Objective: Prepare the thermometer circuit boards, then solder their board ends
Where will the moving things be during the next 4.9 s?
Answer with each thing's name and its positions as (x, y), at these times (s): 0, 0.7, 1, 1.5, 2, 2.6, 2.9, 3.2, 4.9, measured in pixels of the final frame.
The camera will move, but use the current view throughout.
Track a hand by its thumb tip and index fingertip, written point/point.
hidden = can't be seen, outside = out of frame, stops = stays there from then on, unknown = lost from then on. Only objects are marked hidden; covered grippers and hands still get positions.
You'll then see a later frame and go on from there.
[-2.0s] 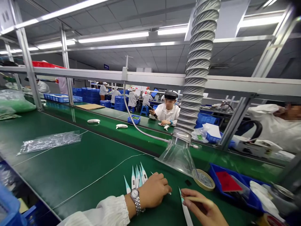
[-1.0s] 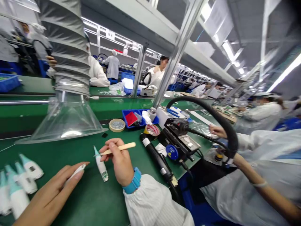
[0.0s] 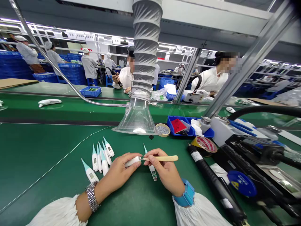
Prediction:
beige-handled pick tool: (162, 159) (153, 182) (155, 153) (152, 158) (151, 158) (152, 156) (156, 155) (153, 155) (166, 153)
white thermometer with teal tip: (132, 162) (129, 158) (132, 161) (134, 165) (136, 164) (134, 162) (135, 162) (135, 163) (143, 171)
white thermometer with teal tip: (109, 148) (109, 148) (109, 148) (109, 148) (109, 148) (109, 148) (109, 148) (109, 148) (126, 142)
left hand: (140, 161)/(143, 156) (135, 156)/(138, 152) (141, 161)/(141, 158) (142, 165)/(147, 158) (142, 164)/(145, 160) (141, 162)/(144, 157) (141, 163)/(141, 159) (141, 164)/(144, 160) (124, 145)/(130, 142)
right hand: (150, 154)/(147, 157) (142, 167)/(133, 165) (150, 154)/(145, 156) (143, 158)/(143, 164) (142, 158)/(143, 164) (142, 157)/(143, 162) (145, 153)/(146, 159) (143, 157)/(145, 163) (157, 151)/(150, 155)

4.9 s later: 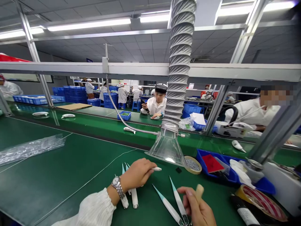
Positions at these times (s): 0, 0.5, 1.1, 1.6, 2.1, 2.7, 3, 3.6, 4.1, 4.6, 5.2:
beige-handled pick tool: (198, 195) (197, 198) (194, 202) (191, 198) (189, 197) (191, 198) (190, 199) (191, 199) (190, 197) (189, 197) (187, 198)
white thermometer with teal tip: (154, 169) (158, 192) (158, 189) (157, 191) (157, 192) (157, 190) (156, 189) (156, 190) (156, 189) (154, 190) (153, 188)
left hand: (153, 171)/(157, 170) (165, 180)/(169, 192) (166, 189)/(167, 190) (166, 191)/(169, 192) (167, 192)/(170, 196) (166, 189)/(169, 191) (166, 189)/(169, 191) (166, 190)/(169, 190) (167, 189)/(168, 189) (164, 192)/(161, 187) (159, 189)/(158, 185)

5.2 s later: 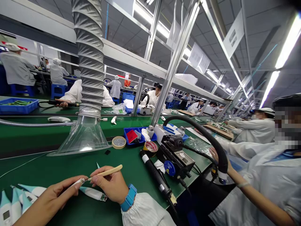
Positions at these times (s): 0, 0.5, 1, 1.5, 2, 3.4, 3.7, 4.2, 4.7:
beige-handled pick tool: (106, 173) (94, 195) (99, 170) (96, 171) (98, 169) (103, 174) (102, 172) (96, 182) (118, 166)
white thermometer with teal tip: (93, 193) (93, 193) (93, 193) (93, 193) (93, 193) (85, 178) (77, 186) stops
white thermometer with teal tip: (74, 186) (73, 182) (82, 184) (79, 189) (81, 191) (94, 197) (86, 198) (94, 176) (89, 188)
white thermometer with teal tip: (36, 190) (36, 190) (36, 190) (36, 190) (36, 190) (36, 190) (39, 193) (53, 185) (67, 190)
left hand: (80, 182)/(84, 177) (84, 177)/(87, 173) (88, 178)/(93, 178) (93, 179)/(98, 182) (90, 176)/(92, 191) (99, 198)/(101, 194) (50, 196)/(64, 181) (55, 186)/(63, 184) (83, 185)/(89, 175)
right hand: (92, 177)/(90, 176) (86, 186)/(78, 186) (93, 174)/(89, 173) (85, 180)/(86, 182) (88, 175)/(89, 178) (103, 178)/(102, 179) (99, 174)/(101, 176) (98, 183)/(97, 184) (119, 157)/(105, 168)

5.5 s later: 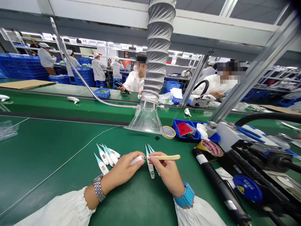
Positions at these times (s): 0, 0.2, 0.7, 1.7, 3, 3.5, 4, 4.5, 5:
beige-handled pick tool: (164, 158) (163, 157) (164, 157) (163, 162) (163, 151) (152, 155) (153, 153) (171, 152) (165, 157)
white thermometer with teal tip: (135, 161) (136, 160) (135, 160) (135, 158) (137, 159) (140, 163) (142, 163) (135, 164) (134, 164)
left hand: (144, 160)/(146, 160) (145, 160)/(147, 160) (143, 159)/(146, 159) (142, 155)/(145, 153) (144, 156)/(145, 156) (149, 162)/(152, 161) (149, 162)/(153, 159) (146, 156)/(147, 155) (145, 155)/(146, 154)
right hand: (150, 156)/(148, 156) (150, 156)/(148, 156) (151, 155)/(149, 156) (150, 158)/(147, 158) (156, 153)/(151, 158) (147, 157)/(145, 159) (148, 155)/(149, 160) (164, 151)/(156, 152) (156, 152)/(152, 150)

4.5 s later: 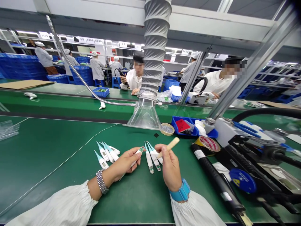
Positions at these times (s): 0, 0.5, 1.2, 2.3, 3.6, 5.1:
beige-handled pick tool: (168, 148) (163, 152) (162, 163) (167, 151) (159, 154) (164, 155)
white thermometer with teal tip: (134, 159) (133, 160) (132, 158) (142, 167) stops
white thermometer with teal tip: (114, 150) (114, 150) (114, 150) (114, 151) (132, 155) (132, 155)
left hand: (145, 152)/(146, 151) (143, 151)/(145, 150) (142, 149)/(143, 148) (115, 155)/(117, 151) (139, 153)/(143, 153) (139, 152)/(141, 154)
right hand: (162, 146)/(155, 148) (154, 148)/(151, 146) (149, 157)/(144, 154) (158, 145)/(154, 146) (149, 152)/(147, 151) (157, 151)/(150, 148)

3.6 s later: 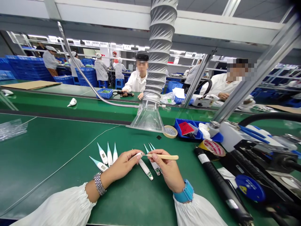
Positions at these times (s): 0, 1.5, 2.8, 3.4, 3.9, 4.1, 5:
beige-handled pick tool: (162, 157) (168, 157) (156, 158) (157, 158) (161, 157) (177, 164) (160, 165)
white thermometer with teal tip: (135, 157) (136, 156) (141, 162) (141, 163) (139, 165) (136, 164) (134, 163)
left hand: (142, 155)/(146, 155) (142, 154)/(144, 156) (149, 158)/(151, 166) (147, 157)/(151, 157) (146, 155)/(149, 156) (144, 153)/(147, 155) (141, 152)/(144, 154)
right hand: (152, 154)/(150, 154) (160, 154)/(153, 150) (148, 156)/(147, 159) (149, 154)/(148, 157) (156, 152)/(152, 152) (169, 154)/(159, 149) (151, 160)/(145, 160)

